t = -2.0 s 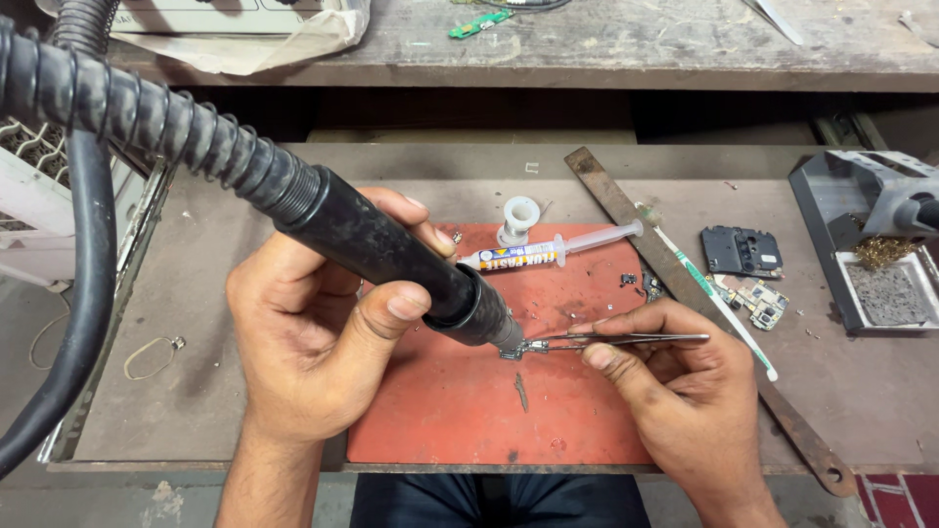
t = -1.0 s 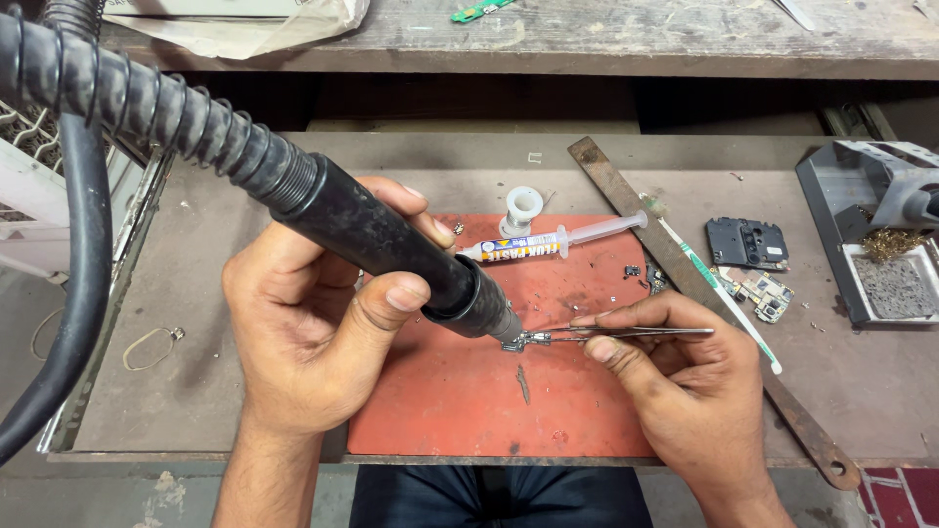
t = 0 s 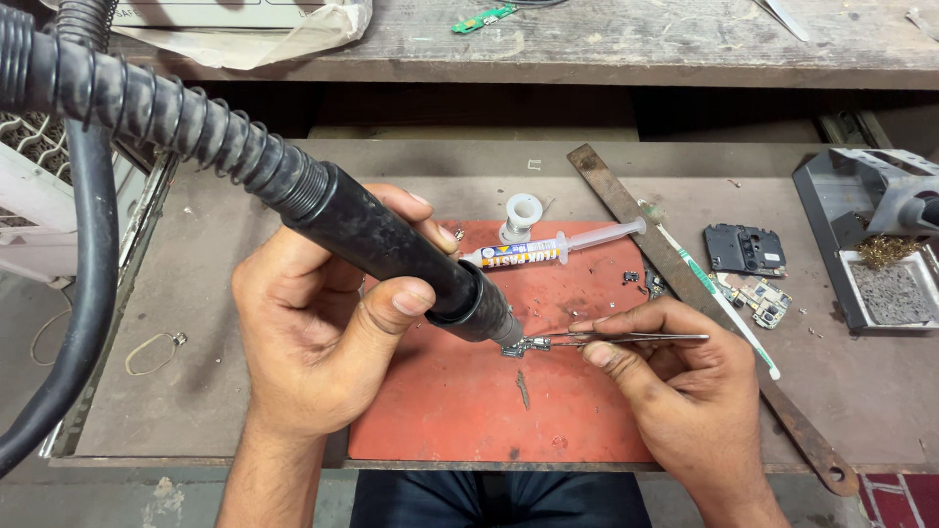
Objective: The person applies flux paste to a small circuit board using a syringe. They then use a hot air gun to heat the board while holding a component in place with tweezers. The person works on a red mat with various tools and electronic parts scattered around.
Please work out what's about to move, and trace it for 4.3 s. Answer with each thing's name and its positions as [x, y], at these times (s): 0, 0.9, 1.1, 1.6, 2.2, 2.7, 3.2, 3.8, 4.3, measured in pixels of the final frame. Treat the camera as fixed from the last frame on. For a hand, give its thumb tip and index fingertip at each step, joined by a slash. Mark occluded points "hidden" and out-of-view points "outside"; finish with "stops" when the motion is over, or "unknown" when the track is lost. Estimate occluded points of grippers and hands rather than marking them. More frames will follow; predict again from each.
black hot air gun: [392, 252] [387, 254] [387, 254] [374, 258] [375, 253] [371, 251] [381, 251] [388, 257] [389, 263]
metal tweezers: [619, 339] [618, 338] [618, 338] [624, 334] [573, 287] [604, 289] [637, 316] [617, 338] [615, 344]
left hand: [428, 278]/[410, 223] [425, 281]/[408, 222] [424, 283]/[406, 225] [415, 284]/[394, 223] [415, 279]/[394, 218] [409, 279]/[389, 218] [420, 282]/[399, 220] [422, 287]/[404, 227] [423, 295]/[409, 234]
right hand: [597, 346]/[597, 330] [596, 346]/[594, 329] [596, 346]/[595, 330] [599, 339]/[603, 326] [555, 299]/[552, 282] [581, 302]/[582, 280] [614, 328]/[619, 308] [593, 347]/[592, 335] [588, 353]/[586, 339]

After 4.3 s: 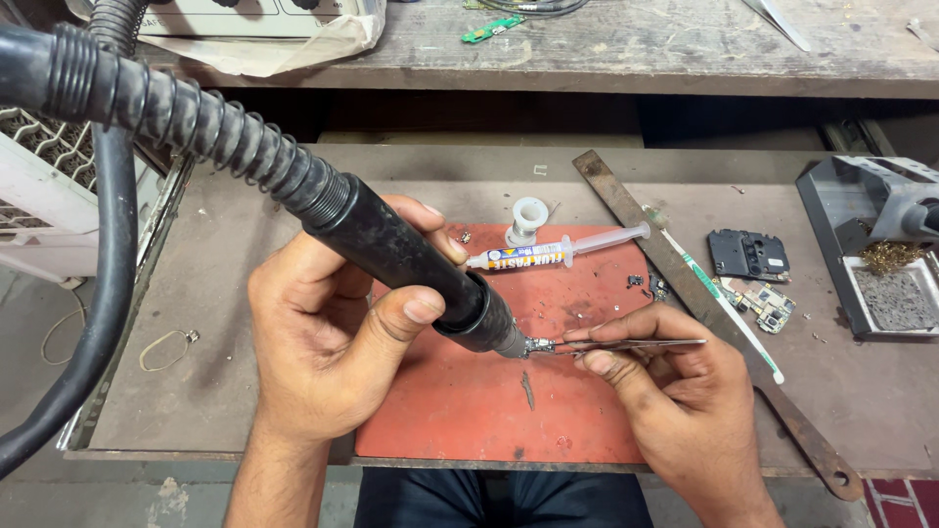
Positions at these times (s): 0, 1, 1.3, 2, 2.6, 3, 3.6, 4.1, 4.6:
black hot air gun: [405, 260] [405, 263] [404, 263] [401, 260] [399, 260] [405, 262] [419, 253] [443, 246] [459, 239]
metal tweezers: [624, 345] [623, 345] [623, 345] [623, 317] [606, 303] [609, 290] [671, 319] [675, 319] [660, 332]
left hand: [438, 290]/[424, 231] [439, 295]/[425, 237] [438, 294]/[425, 231] [435, 292]/[422, 234] [434, 294]/[421, 229] [435, 295]/[422, 231] [450, 285]/[435, 225] [477, 275]/[460, 215] [492, 273]/[475, 214]
right hand: [597, 353]/[595, 340] [596, 353]/[594, 338] [598, 352]/[593, 338] [602, 323]/[603, 311] [586, 312]/[587, 298] [590, 300]/[597, 285] [644, 327]/[647, 305] [655, 327]/[658, 308] [643, 340]/[641, 324]

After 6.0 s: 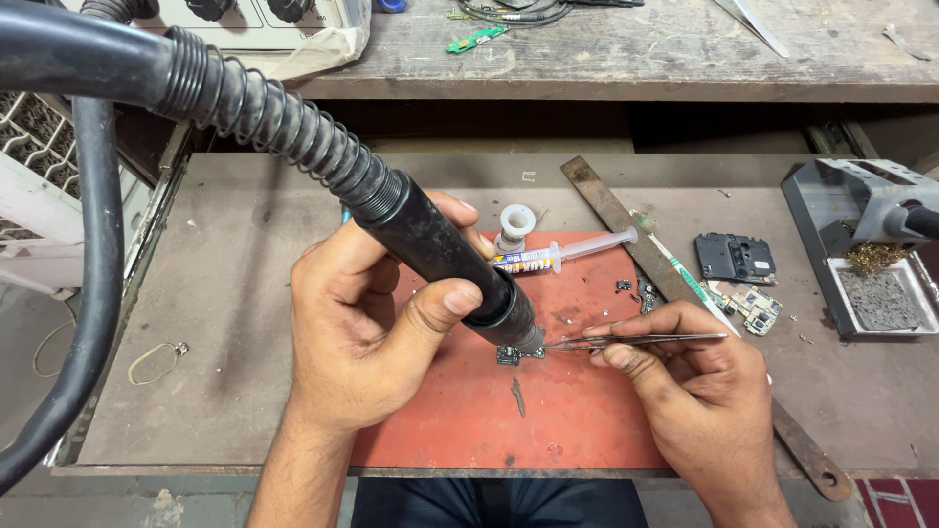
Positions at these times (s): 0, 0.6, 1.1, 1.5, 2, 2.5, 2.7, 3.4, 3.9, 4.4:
black hot air gun: [445, 257] [448, 258] [448, 258] [446, 258] [449, 257] [448, 256] [447, 255] [426, 253] stops
metal tweezers: [635, 340] [635, 340] [635, 339] [634, 339] [635, 341] [635, 339] [635, 339] [635, 313] [612, 302] [621, 297]
left hand: [477, 287]/[460, 215] [483, 287]/[465, 216] [481, 287]/[463, 216] [479, 287]/[462, 216] [481, 285]/[464, 218] [479, 285]/[462, 218] [479, 286]/[462, 215] [461, 284]/[444, 214] [458, 284]/[441, 215] [454, 284]/[438, 211]
right hand: [615, 347]/[616, 333] [614, 346]/[615, 332] [614, 347]/[615, 333] [614, 346]/[615, 332] [615, 346]/[613, 334] [614, 346]/[615, 332] [614, 346]/[615, 332] [612, 319]/[614, 306] [591, 308]/[593, 298] [600, 306]/[604, 292]

